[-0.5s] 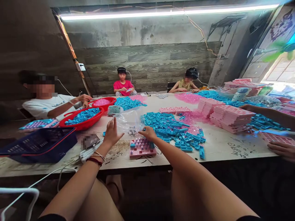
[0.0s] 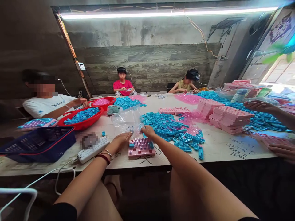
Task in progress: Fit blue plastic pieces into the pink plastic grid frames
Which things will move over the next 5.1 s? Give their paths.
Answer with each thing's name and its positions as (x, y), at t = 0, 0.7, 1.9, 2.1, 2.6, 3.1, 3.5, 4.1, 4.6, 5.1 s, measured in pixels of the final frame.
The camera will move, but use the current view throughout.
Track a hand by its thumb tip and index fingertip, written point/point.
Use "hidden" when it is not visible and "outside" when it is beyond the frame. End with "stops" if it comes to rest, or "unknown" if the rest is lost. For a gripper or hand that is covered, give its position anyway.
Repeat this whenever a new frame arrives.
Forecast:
clear plastic bag: (128, 122) (127, 123) (127, 121) (126, 123) (126, 122) (128, 119) (131, 118) (131, 116) (134, 112) (145, 118)
bunch of small silver metal parts: (130, 130) (129, 130) hidden hidden (123, 144) (125, 145) (126, 146) (123, 146) stops
left hand: (131, 134)/(132, 134) (130, 135)/(129, 131) (131, 135)/(131, 134) (130, 137)/(129, 137) (125, 147)/(128, 142) (126, 146)/(129, 145) (126, 148)/(131, 143) (125, 135)/(128, 134) (125, 131)/(126, 130) (125, 138)/(129, 134)
right hand: (142, 129)/(141, 133) (140, 131)/(139, 135) (140, 130)/(139, 133) (140, 130)/(140, 132) (139, 129)/(138, 130) (143, 123)/(142, 123) (145, 119)/(144, 118) (141, 119)/(139, 121) (143, 114)/(141, 115) (152, 115)/(152, 116)

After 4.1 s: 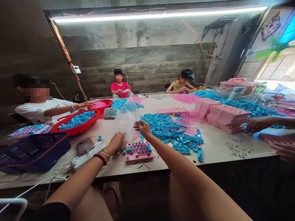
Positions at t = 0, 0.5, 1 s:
clear plastic bag: (128, 119) (130, 114) (141, 120)
right hand: (138, 122)/(136, 123) (140, 116)/(138, 117) (148, 117)/(148, 118)

